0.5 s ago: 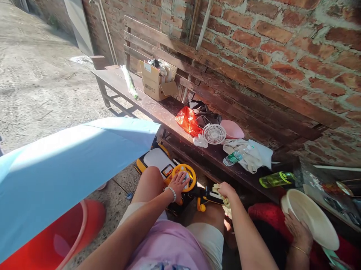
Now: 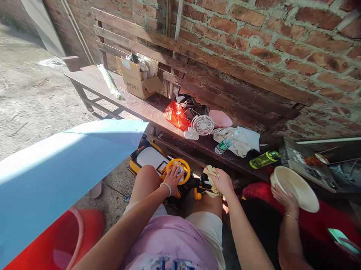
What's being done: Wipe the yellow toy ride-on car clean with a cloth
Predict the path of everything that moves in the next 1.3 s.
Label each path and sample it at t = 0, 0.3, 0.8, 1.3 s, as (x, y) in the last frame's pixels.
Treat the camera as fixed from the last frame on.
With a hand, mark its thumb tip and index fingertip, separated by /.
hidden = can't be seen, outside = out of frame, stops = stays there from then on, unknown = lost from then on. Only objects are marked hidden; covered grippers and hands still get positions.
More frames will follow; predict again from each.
pale yellow cloth: (212, 179) (194, 179) (181, 185) (181, 171)
right hand: (211, 175)/(210, 172) (195, 177)/(191, 170) (185, 190)/(181, 186) (187, 177)/(183, 167)

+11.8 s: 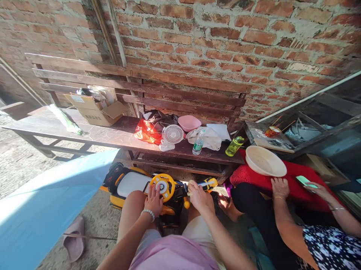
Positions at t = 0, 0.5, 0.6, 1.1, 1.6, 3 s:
pale yellow cloth: (192, 187) (206, 192) (209, 193) (197, 195) (212, 193) (196, 196)

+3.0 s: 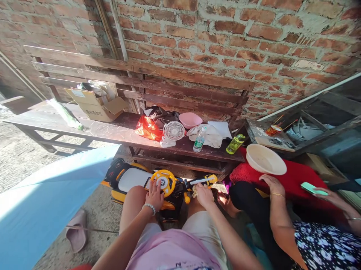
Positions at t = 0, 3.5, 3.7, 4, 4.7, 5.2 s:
pale yellow cloth: (196, 192) (189, 184) (188, 185) (191, 188) (201, 181) (204, 185)
right hand: (200, 191)/(196, 189) (190, 185)/(186, 176) (190, 186)/(186, 178) (194, 191)/(189, 182) (200, 187)/(197, 179) (208, 187)/(203, 177)

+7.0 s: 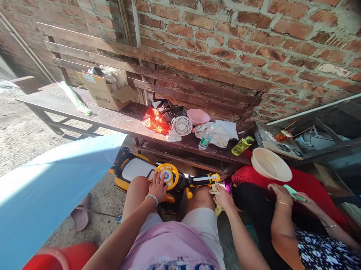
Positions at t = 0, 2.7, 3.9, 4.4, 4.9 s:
pale yellow cloth: (216, 197) (193, 185) (194, 182) (192, 185) (197, 187)
right hand: (218, 194)/(214, 187) (196, 189)/(191, 176) (193, 176)/(192, 175) (194, 186)/(191, 180) (198, 190)/(194, 180)

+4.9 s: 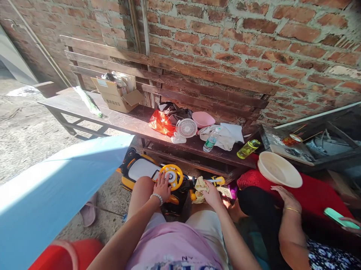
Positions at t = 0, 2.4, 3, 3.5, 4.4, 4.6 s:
pale yellow cloth: (201, 189) (205, 190) (207, 185) (212, 190) (212, 188) (208, 187)
right hand: (202, 192)/(198, 181) (208, 185)/(205, 181) (208, 191)/(204, 180) (215, 187)/(215, 186) (207, 182)/(208, 180) (203, 183)/(203, 182)

